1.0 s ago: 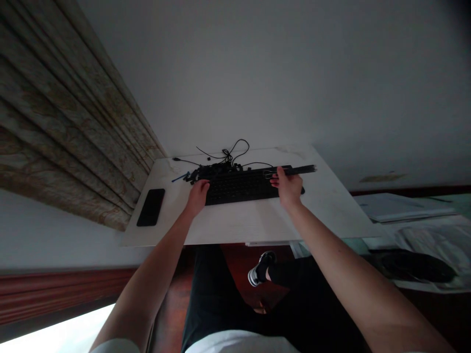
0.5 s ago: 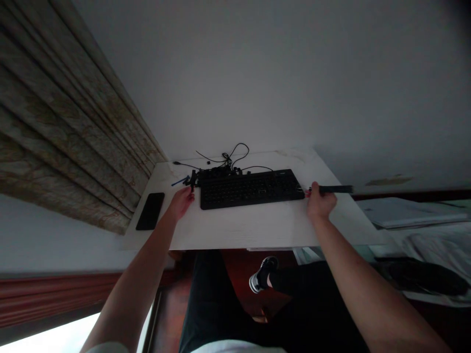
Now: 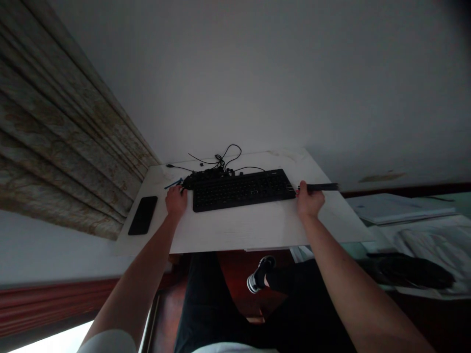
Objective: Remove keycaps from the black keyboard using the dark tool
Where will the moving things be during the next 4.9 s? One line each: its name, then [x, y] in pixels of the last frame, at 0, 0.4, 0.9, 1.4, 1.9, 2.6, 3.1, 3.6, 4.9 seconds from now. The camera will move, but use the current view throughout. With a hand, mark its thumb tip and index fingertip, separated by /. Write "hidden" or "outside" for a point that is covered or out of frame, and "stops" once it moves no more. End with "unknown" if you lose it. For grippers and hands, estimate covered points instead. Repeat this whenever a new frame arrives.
dark keycap puller tool: [315, 187] [315, 187] [314, 188] [321, 188] [320, 189] [317, 188] [317, 188] [319, 186] [246, 183]
left hand: [185, 190]/[183, 187] [223, 205]/[226, 197] [234, 208]/[234, 198] [218, 205]/[218, 197] [217, 206]/[218, 202] [220, 203]/[222, 204] [232, 204]/[234, 203] [232, 204]/[234, 202] [238, 204]/[238, 197]
right hand: [302, 182]/[299, 189] [302, 182]/[298, 189] [302, 182]/[298, 189] [308, 181]/[303, 189] [306, 182]/[303, 191] [305, 181]/[302, 190] [304, 182]/[301, 189] [303, 179]/[303, 187] [237, 192]/[238, 192]

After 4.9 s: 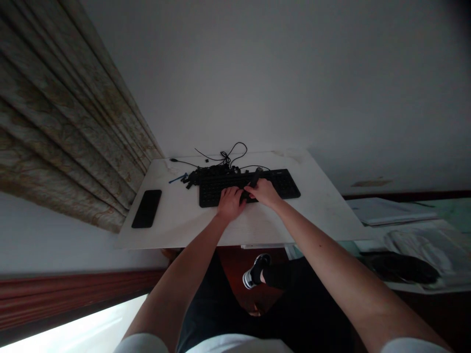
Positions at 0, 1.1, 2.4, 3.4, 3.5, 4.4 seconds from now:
dark keycap puller tool: [254, 180] [260, 183] [251, 180] [248, 169] [268, 165] [317, 188]
left hand: [244, 201]/[244, 194] [245, 198]/[247, 195] [244, 198]/[244, 195] [244, 196]/[244, 193] [241, 194]/[242, 190] [225, 186]/[226, 182]
right hand: [244, 189]/[245, 189] [248, 187]/[247, 189] [244, 189]/[243, 190] [239, 178]/[241, 181] [253, 171]/[255, 174] [303, 183]/[300, 191]

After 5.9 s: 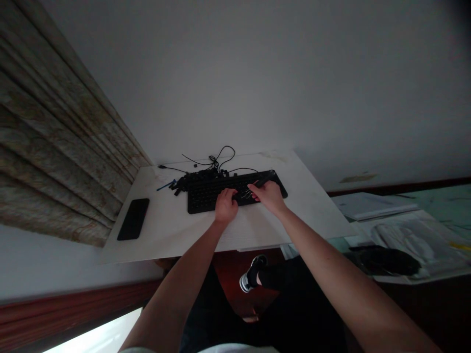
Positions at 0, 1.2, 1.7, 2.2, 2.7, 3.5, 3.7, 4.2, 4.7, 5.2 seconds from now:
dark keycap puller tool: [261, 182] [250, 186] [247, 184] [249, 185] [245, 185] [244, 186] [243, 186] [273, 170] [305, 187] [302, 186]
left hand: [231, 202]/[238, 193] [239, 203]/[240, 198] [238, 203]/[239, 198] [239, 202]/[239, 198] [240, 201]/[239, 195] [241, 199]/[240, 194] [240, 200]/[240, 195] [242, 201]/[243, 198] [234, 197]/[239, 192] [251, 216]/[251, 209]
right hand: [248, 186]/[251, 189] [240, 190]/[241, 196] [239, 189]/[243, 195] [239, 191]/[238, 193] [237, 191]/[236, 195] [237, 191]/[237, 194] [237, 193]/[236, 196] [259, 173]/[260, 175] [293, 182]/[291, 188] [291, 182]/[287, 189]

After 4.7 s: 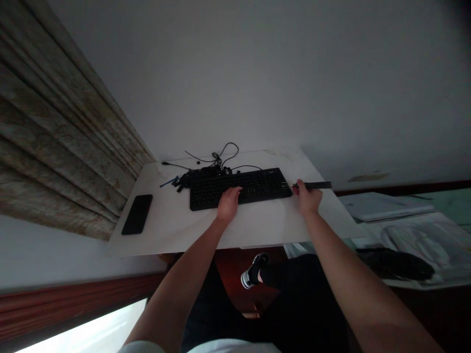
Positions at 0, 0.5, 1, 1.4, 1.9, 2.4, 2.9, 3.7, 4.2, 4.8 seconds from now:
dark keycap puller tool: [310, 185] [307, 185] [306, 185] [306, 184] [304, 184] [306, 184] [312, 185] [263, 183] [259, 175] [258, 175]
small black keycap: hidden [250, 213] [209, 200] [182, 191] hidden hidden hidden hidden hidden hidden
left hand: [236, 194]/[242, 190] [253, 214]/[253, 207] [235, 203]/[241, 200] [178, 192]/[182, 190] [183, 189]/[184, 188] [218, 191]/[222, 186] [245, 199]/[247, 192] stops
right hand: [297, 181]/[295, 187] [295, 180]/[291, 187] [294, 181]/[291, 187] [294, 181]/[291, 188] [293, 181]/[291, 187] [294, 181]/[291, 188] [299, 178]/[298, 184] [251, 185]/[254, 194] [247, 185]/[251, 189] [248, 186]/[250, 186]

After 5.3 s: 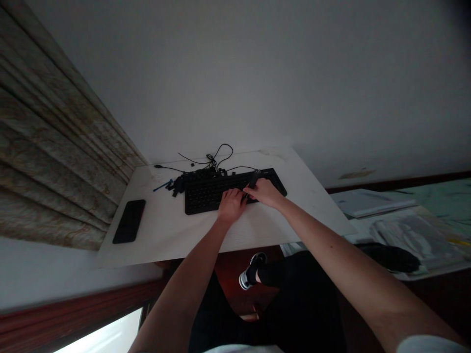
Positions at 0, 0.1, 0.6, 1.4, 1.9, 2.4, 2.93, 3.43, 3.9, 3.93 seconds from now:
dark keycap puller tool: [253, 181] [254, 181] [254, 177] [257, 180] [256, 181] [250, 187] [252, 185] [251, 184] [253, 160] [256, 159]
right hand: [244, 190]/[245, 193] [245, 189]/[247, 193] [244, 186]/[247, 190] [245, 189]/[246, 190] [243, 190]/[243, 192] [243, 192]/[242, 196] [243, 191]/[242, 193] [243, 190]/[244, 193] [241, 168]/[245, 171] [245, 167]/[248, 171]

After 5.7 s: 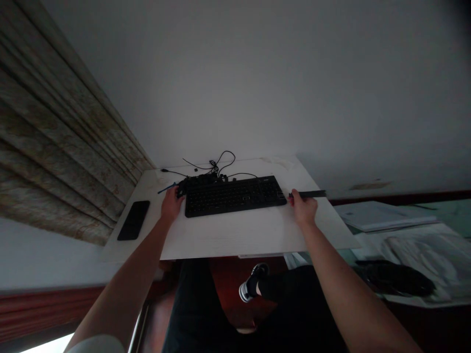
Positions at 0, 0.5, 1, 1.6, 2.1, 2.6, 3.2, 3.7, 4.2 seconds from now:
dark keycap puller tool: [306, 194] [306, 194] [307, 194] [265, 190] [262, 188] [263, 188] [259, 191] [278, 174] [308, 194]
left hand: [183, 198]/[179, 188] [217, 198]/[221, 189] [250, 206]/[253, 198] [251, 203]/[254, 200] [250, 206]/[253, 202] [254, 204]/[254, 202] [254, 203]/[253, 202] [252, 202]/[253, 201] [246, 197]/[250, 195]
right hand: [293, 190]/[290, 197] [294, 190]/[291, 197] [294, 188]/[293, 195] [255, 192]/[257, 198] [252, 194]/[253, 197] [252, 195]/[252, 197] [252, 197]/[251, 200] [263, 177]/[265, 180] [294, 190]/[291, 197]

